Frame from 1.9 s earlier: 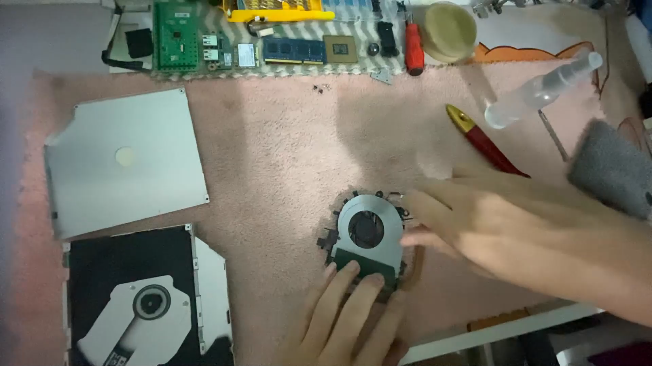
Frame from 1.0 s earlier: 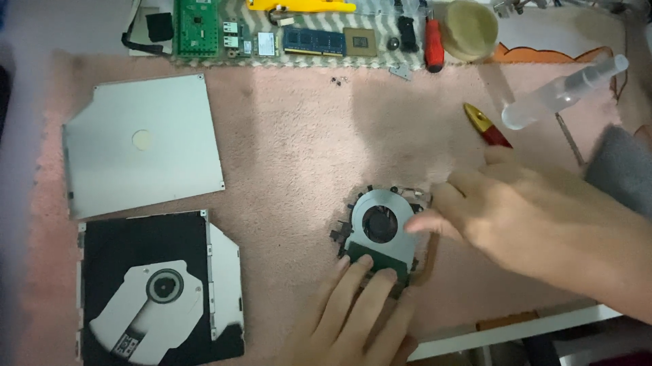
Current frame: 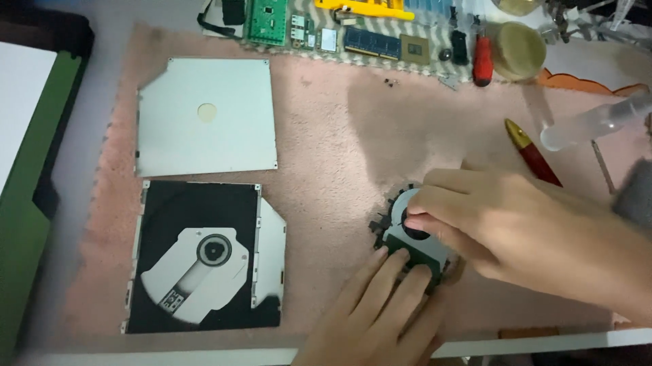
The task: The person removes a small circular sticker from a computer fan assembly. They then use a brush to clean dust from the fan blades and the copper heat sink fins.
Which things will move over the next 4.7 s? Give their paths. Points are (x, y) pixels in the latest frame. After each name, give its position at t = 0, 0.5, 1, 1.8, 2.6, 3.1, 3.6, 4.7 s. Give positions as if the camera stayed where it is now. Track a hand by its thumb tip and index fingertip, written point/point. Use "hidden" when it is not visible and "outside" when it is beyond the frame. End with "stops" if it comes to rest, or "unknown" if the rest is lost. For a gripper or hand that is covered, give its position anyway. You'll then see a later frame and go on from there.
left hand: (423, 317)/(437, 297) (434, 325)/(442, 296) (427, 324)/(441, 297) (448, 346)/(434, 330) (405, 229)/(404, 234) (410, 226)/(409, 226) (408, 215)/(390, 232) (397, 209)/(392, 228)
right hand: (427, 226)/(441, 229) (411, 224)/(416, 225) (452, 214)/(434, 237) (404, 219)/(430, 230) (409, 230)/(416, 218) (417, 226)/(419, 216) (412, 220)/(412, 207) (425, 225)/(432, 220)

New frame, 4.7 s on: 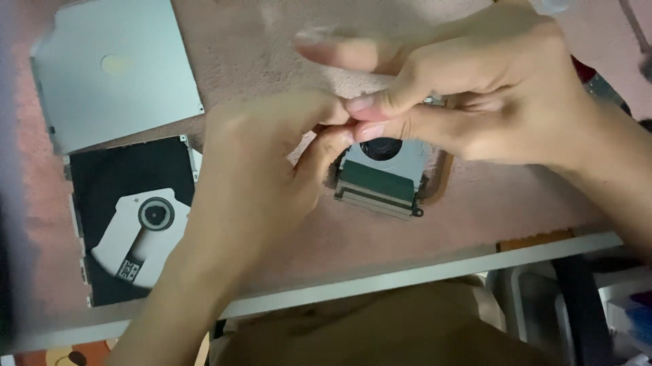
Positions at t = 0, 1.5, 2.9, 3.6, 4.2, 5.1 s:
thin metal screwdriver bit: hidden hidden (348, 116) (448, 155) (449, 154) (454, 157)
left hand: (338, 123)/(336, 148) (351, 124)/(334, 160) (373, 125)/(329, 140) (393, 138)/(422, 124) (423, 154)/(446, 141) (431, 160)/(451, 147)
right hand: (367, 134)/(371, 124) (360, 125)/(349, 107) (363, 129)/(355, 105) (473, 154)/(496, 111) (470, 180)/(482, 141) (477, 182)/(486, 146)

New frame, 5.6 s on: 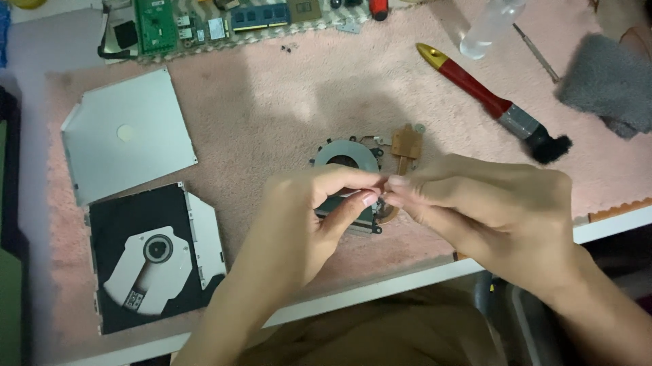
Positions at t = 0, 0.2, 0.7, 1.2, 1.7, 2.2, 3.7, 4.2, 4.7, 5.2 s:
left hand: (365, 196)/(385, 184) (367, 195)/(390, 185) (376, 197)/(374, 214) (393, 199)/(382, 205) (395, 201)/(414, 186) (403, 202)/(399, 196) (398, 208)/(400, 214) (393, 213)/(392, 187) (343, 258)/(305, 153) (347, 218)/(317, 146)
right hand: (402, 206)/(397, 189) (393, 209)/(393, 199) (385, 205)/(397, 199) (387, 199)/(394, 200) (397, 196)/(403, 178) (396, 212)/(394, 192) (391, 215)/(387, 210) (390, 215)/(386, 190) (486, 150)/(492, 112) (431, 209)/(415, 149)

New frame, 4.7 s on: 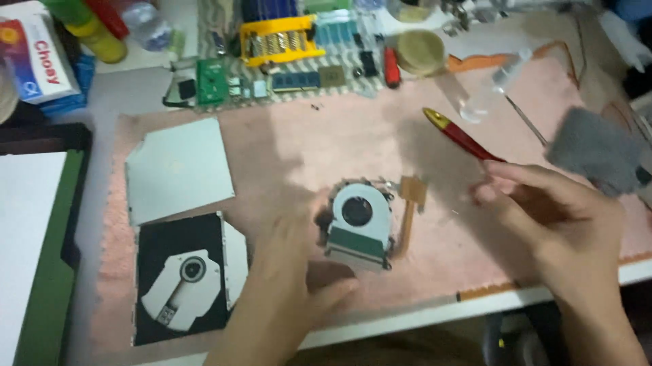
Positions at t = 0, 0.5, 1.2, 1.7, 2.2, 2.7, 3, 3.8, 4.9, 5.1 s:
laptop fan assembly with copper heat pipe: (359, 223) (362, 211) (362, 155) (393, 119) (235, 183) (191, 175) (208, 175) (213, 177) stops
left hand: (356, 286)/(328, 191) (362, 248)/(339, 186) (299, 196)/(292, 165) (288, 192)/(298, 164) (169, 108)/(226, 101) (156, 163)/(178, 143) (174, 161)/(199, 150) (176, 147)/(201, 136) (186, 160)/(203, 149) (184, 160)/(209, 149)
right hand: (482, 198)/(486, 167) (436, 247)/(421, 193) (415, 155)/(404, 140) (443, 128)/(431, 130) (374, 183)/(373, 187) (364, 186)/(371, 183) (348, 178)/(361, 183) (349, 175)/(354, 175) (369, 189)/(371, 197) (337, 182)/(340, 183)

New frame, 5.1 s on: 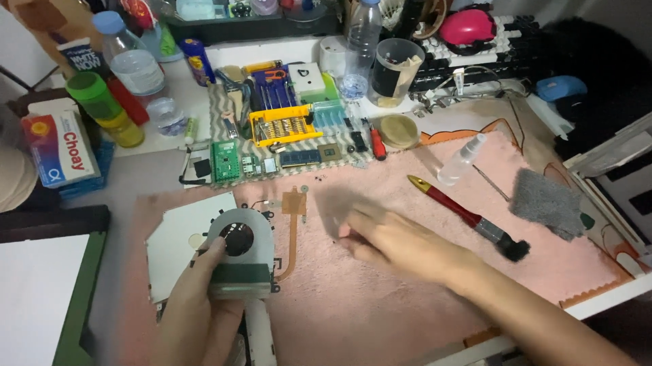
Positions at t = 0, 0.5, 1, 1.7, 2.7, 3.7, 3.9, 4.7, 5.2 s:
laptop fan assembly with copper heat pipe: (241, 251) (243, 251) (236, 251) (236, 249) (240, 249) (296, 259) (329, 276) (380, 297) (389, 313)
left hand: (220, 239)/(236, 226) (221, 235)/(236, 219) (215, 241)/(232, 221) (212, 238)/(231, 220) (219, 232)/(240, 216) (338, 269)/(315, 220) (306, 281)/(356, 238) (405, 344)/(362, 250) outside/(367, 254)
right hand: (350, 247)/(354, 248) (340, 243)/(343, 244) (334, 244)/(333, 243) (357, 225)/(326, 238) (340, 224)/(342, 222) (368, 194)/(361, 182) (391, 263)/(381, 234) (397, 327)/(383, 268) (401, 355)/(392, 279)

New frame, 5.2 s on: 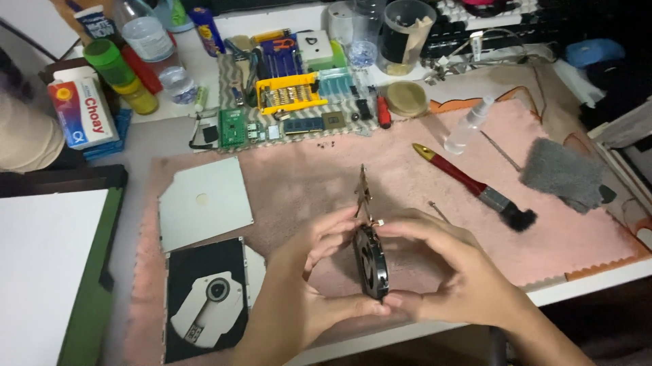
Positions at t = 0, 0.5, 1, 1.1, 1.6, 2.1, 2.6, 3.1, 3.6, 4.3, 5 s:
laptop fan assembly with copper heat pipe: (372, 260) (374, 257) (369, 234) (369, 230) (362, 232) (358, 234) (361, 247) (368, 259) (365, 248) (363, 243) (369, 242)
left hand: (390, 315)/(354, 205) (385, 303)/(358, 204) (363, 262)/(341, 188) (360, 255)/(339, 188) (307, 228)/(313, 192) (300, 233)/(313, 200) (317, 240)/(329, 190) (329, 243)/(342, 202) (326, 240)/(335, 197) (347, 249)/(354, 232) (345, 247)/(369, 229)
right hand: (383, 301)/(377, 229) (388, 294)/(388, 223) (415, 261)/(418, 202) (415, 259)/(421, 200) (428, 268)/(440, 208) (428, 274)/(450, 208) (430, 304)/(457, 251) (435, 315)/(452, 255) (439, 292)/(453, 235) (415, 258)/(427, 223) (401, 261)/(410, 233)

